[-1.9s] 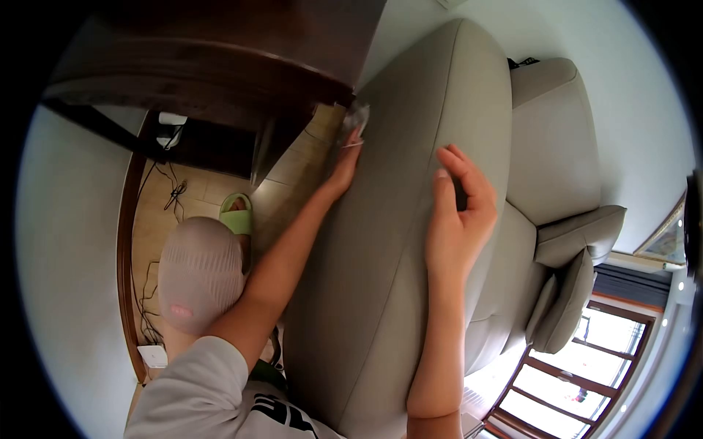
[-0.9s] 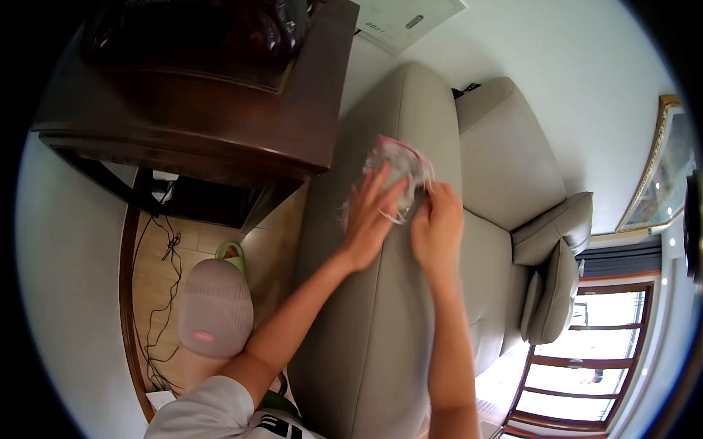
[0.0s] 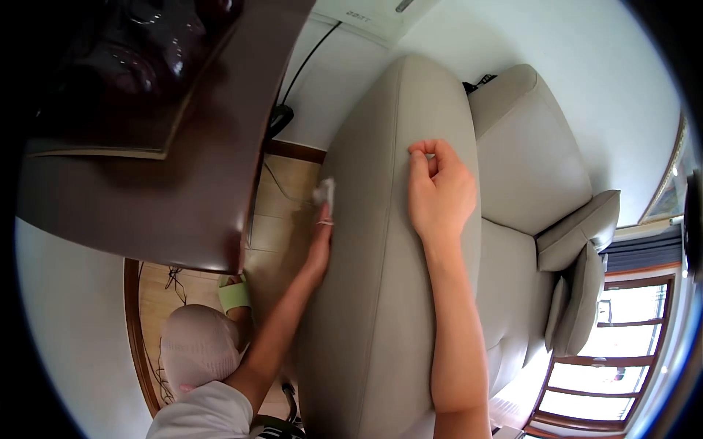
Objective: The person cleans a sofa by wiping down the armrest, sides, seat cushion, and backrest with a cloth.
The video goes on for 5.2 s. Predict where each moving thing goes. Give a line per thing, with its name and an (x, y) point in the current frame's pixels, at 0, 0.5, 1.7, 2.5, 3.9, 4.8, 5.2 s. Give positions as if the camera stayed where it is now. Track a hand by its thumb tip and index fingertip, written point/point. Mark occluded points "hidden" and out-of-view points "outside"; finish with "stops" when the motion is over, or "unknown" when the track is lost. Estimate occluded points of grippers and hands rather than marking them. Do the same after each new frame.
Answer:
white cloth with pink trim: (325, 195) (342, 130) (312, 198) hidden (419, 380) outside outside
left hand: (326, 214)/(328, 204) (340, 141)/(340, 136) (316, 197)/(318, 198) (312, 217)/(315, 217) (401, 411)/(420, 386) outside outside
right hand: (420, 156)/(415, 159) (423, 153)/(415, 154) (425, 154)/(415, 153) (425, 154)/(415, 153) (459, 399)/(456, 394) (452, 426)/(460, 409) outside/(437, 426)

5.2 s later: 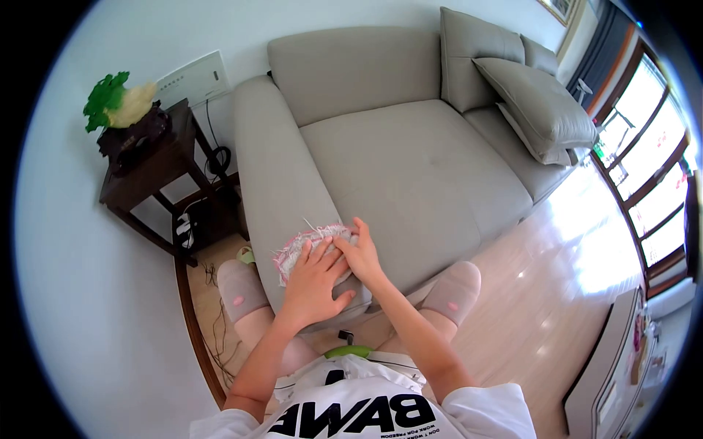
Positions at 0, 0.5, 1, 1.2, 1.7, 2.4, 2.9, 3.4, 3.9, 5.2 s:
white cloth with pink trim: (311, 247) (371, 300) (487, 297) (497, 281) (478, 234) (453, 195) (452, 201) (452, 205) (442, 104) (439, 121)
left hand: (350, 291)/(349, 260) (391, 316)/(407, 297) (481, 329)/(483, 309) (490, 332)/(488, 315) (454, 293)/(453, 283) (409, 137)/(405, 128) (400, 131)/(390, 119) (396, 135)/(389, 121) (395, 136)/(386, 126) (402, 120)/(401, 116)
right hand: (337, 235)/(351, 222) (393, 282)/(391, 287) (488, 275)/(480, 277) (499, 263)/(492, 264) (484, 212)/(473, 214) (461, 184)/(459, 181) (461, 198)/(464, 194) (457, 203)/(459, 199) (446, 108)/(448, 106) (440, 128)/(444, 121)

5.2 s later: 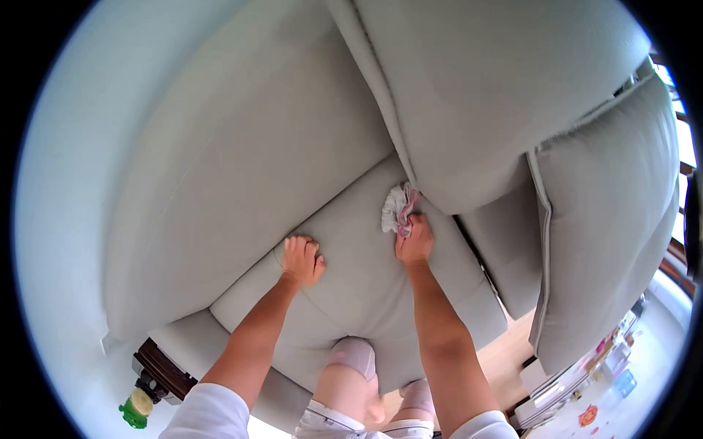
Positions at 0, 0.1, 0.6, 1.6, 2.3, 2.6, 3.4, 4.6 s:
white cloth with pink trim: (399, 207) (399, 207) (393, 212) (396, 206) (178, 215) (119, 288) (173, 278) (331, 109)
left hand: (319, 259)/(315, 246) (318, 258)/(315, 247) (317, 258)/(314, 246) (309, 257)/(306, 251) (117, 298)/(101, 290) (116, 299)/(104, 293) (129, 279)/(110, 262) (135, 243)/(109, 215)
right hand: (399, 230)/(407, 214) (398, 231)/(408, 215) (394, 232)/(402, 216) (398, 225)/(407, 212) (145, 234)/(152, 199) (118, 309)/(112, 290) (164, 281)/(170, 266) (317, 85)/(382, 94)

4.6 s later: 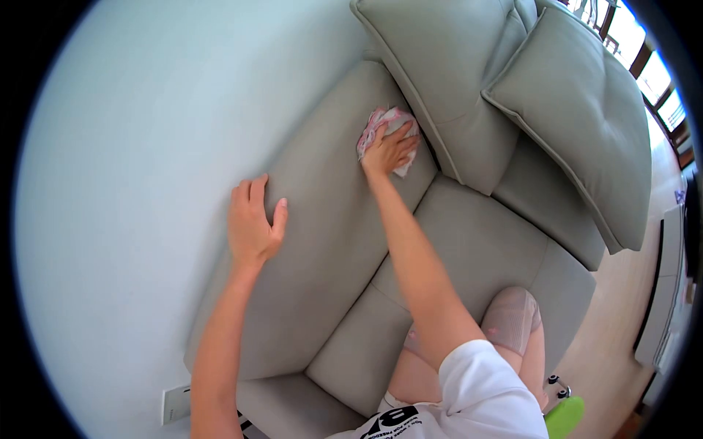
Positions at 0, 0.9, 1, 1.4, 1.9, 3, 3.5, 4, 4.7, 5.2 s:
white cloth with pink trim: (388, 137) (412, 158) (411, 161) (340, 234) (417, 168) (315, 233) (384, 155) (350, 83) (282, 172) (212, 283)
left hand: (281, 201)/(264, 178) (280, 203)/(264, 179) (280, 202)/(264, 179) (282, 201)/(265, 177) (280, 201)/(265, 179) (279, 201)/(262, 181) (273, 199)/(260, 180) (274, 201)/(261, 182) (241, 290)/(223, 266) (193, 362)/(180, 354)
right hand: (378, 122)/(409, 123) (404, 142)/(431, 145) (402, 147)/(426, 147) (316, 220)/(355, 209) (412, 148)/(434, 151) (285, 230)/(324, 210) (370, 132)/(395, 138) (333, 75)/(340, 73) (254, 177)/(277, 169) (192, 299)/(206, 283)

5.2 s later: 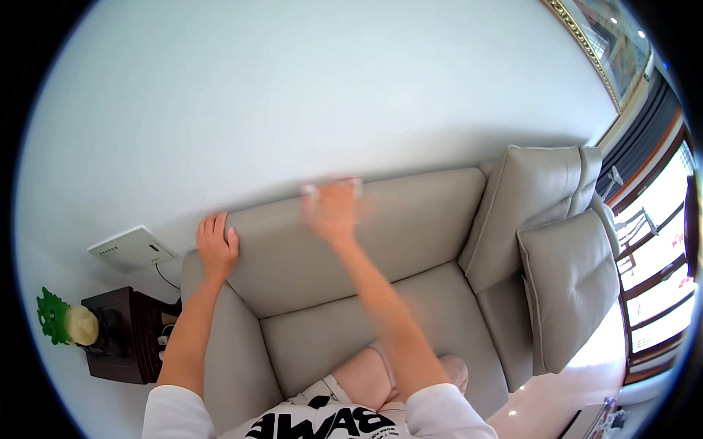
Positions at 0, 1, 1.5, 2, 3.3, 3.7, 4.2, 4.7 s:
white cloth with pink trim: (332, 198) (464, 173) (301, 204) (298, 214) (212, 237) (205, 249) (274, 214) (210, 230)
left hand: (231, 230)/(224, 214) (230, 230)/(224, 214) (229, 231)/(223, 216) (214, 289)/(195, 270) stops
right hand: (309, 192)/(322, 194) (460, 165)/(464, 173) (282, 202)/(288, 197) (280, 214)/(290, 194) (208, 261)/(205, 246) (216, 269)/(205, 252) (265, 220)/(271, 201) (199, 238)/(203, 224)

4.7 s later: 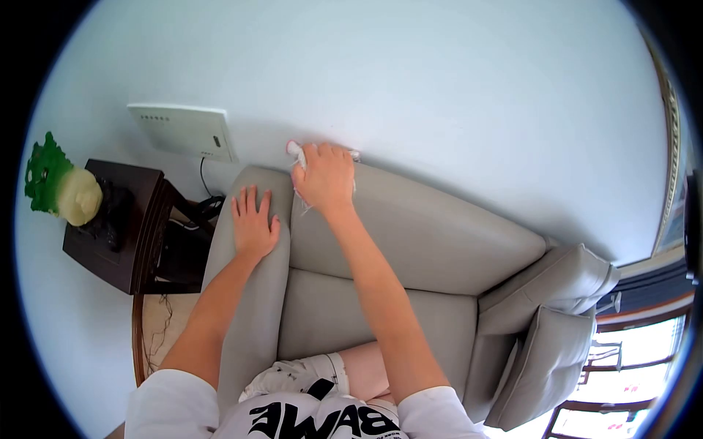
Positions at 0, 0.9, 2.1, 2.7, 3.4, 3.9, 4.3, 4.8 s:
white cloth with pink trim: (316, 165) (383, 184) (504, 232) (533, 242) (456, 243) (518, 257) (452, 248) (487, 272)
right hand: (299, 166)/(309, 153) (366, 185)/(381, 165) (492, 216)/(514, 226) (532, 230)/(544, 241) (441, 225)/(470, 240) (526, 244)/(532, 260) (443, 230)/(464, 248) (502, 261)/(495, 278)

